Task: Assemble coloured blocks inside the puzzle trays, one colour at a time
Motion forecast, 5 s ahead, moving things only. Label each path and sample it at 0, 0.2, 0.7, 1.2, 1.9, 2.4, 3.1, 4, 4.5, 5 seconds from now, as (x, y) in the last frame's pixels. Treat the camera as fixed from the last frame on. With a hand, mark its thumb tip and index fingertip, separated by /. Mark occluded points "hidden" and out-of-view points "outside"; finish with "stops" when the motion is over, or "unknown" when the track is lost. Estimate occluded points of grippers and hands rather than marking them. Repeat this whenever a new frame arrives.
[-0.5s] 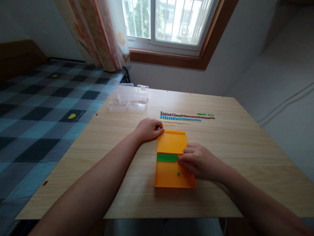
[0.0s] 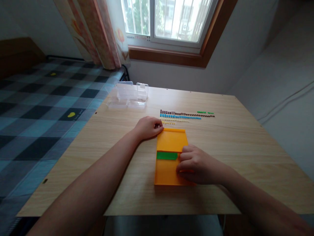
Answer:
small green block: (177, 172) (178, 171) (180, 171) (179, 164) (176, 160) (176, 159) stops
right hand: (180, 173)/(181, 176) (183, 170)/(182, 176) (184, 171)/(183, 174) (184, 162)/(182, 167) (181, 161)/(179, 166) (181, 161)/(179, 166) (181, 161)/(180, 166) (181, 160)/(182, 165) (181, 160)/(182, 165) (193, 133)/(190, 133)

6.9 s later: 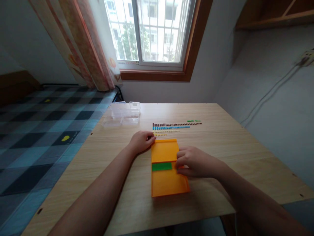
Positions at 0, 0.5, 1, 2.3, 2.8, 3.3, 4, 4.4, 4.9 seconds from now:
small green block: (176, 168) (175, 168) (173, 165) (172, 163) (172, 163) (172, 163) (172, 163) hidden hidden
small green block: hidden hidden hidden hidden hidden hidden (180, 132) (173, 169) (175, 169)
right hand: (178, 171)/(179, 173) (179, 168)/(177, 171) (178, 166)/(176, 170) (177, 164)/(177, 168) (197, 121)/(195, 121) (188, 121)/(187, 120) (181, 133)/(179, 134) (179, 170)/(177, 175) (180, 168)/(178, 172)

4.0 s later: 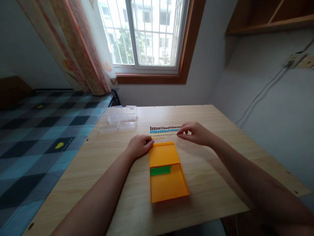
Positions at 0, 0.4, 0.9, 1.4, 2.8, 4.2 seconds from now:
small green block: (178, 135) (172, 173) (174, 172) (172, 169) stops
right hand: (179, 135)/(177, 137) (178, 173)/(176, 178) (179, 171)/(177, 176) (176, 170)/(177, 175) (177, 169)/(178, 174) (191, 125)/(189, 125)

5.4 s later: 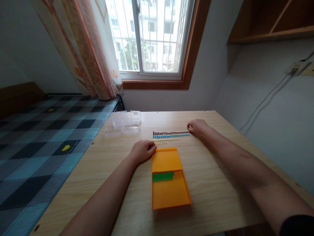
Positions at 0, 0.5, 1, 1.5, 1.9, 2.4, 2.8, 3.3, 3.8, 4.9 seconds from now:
small green block: hidden hidden (187, 127) (174, 189) (177, 187) (180, 185) (175, 179) stops
small green block: hidden hidden (187, 127) (174, 190) (174, 197) stops
right hand: (189, 129)/(188, 128) (189, 129)/(188, 128) (189, 127)/(188, 127) (180, 192)/(182, 194) (180, 191)/(184, 194) (182, 182)/(185, 185) (182, 181)/(182, 186) (180, 180)/(181, 184) (179, 179)/(180, 184) (180, 182)/(180, 186)

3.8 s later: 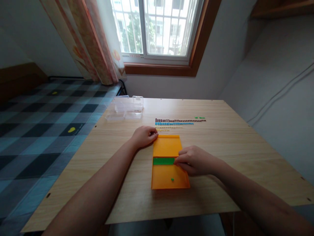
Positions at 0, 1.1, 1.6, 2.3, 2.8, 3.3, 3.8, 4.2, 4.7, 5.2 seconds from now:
small green block: (173, 180) (173, 180) (172, 179) (176, 168) (176, 162) (176, 161) (176, 160) (175, 160) (175, 159) (173, 158)
right hand: (179, 164)/(179, 169) (179, 167)/(178, 170) (176, 177)/(182, 180) (182, 168)/(182, 173) (179, 164)/(183, 169) (180, 161)/(182, 166) (180, 161)/(185, 167) (181, 166)/(185, 170) (180, 165)/(185, 169) (207, 120)/(202, 119)

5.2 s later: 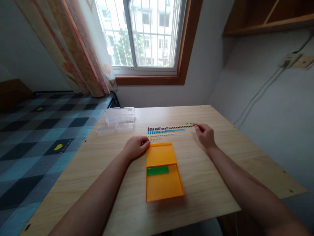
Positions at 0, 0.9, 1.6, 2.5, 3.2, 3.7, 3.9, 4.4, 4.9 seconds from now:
small green block: hidden hidden hidden hidden (189, 118) (174, 163) (173, 171) (172, 169) (170, 168)
right hand: (196, 126)/(193, 125) (191, 121)/(190, 121) (186, 122)/(189, 123) (187, 124)/(187, 124) (189, 117)/(191, 117) (177, 162)/(175, 165) (176, 171)/(174, 174) (178, 168)/(176, 173) (175, 171)/(175, 175)

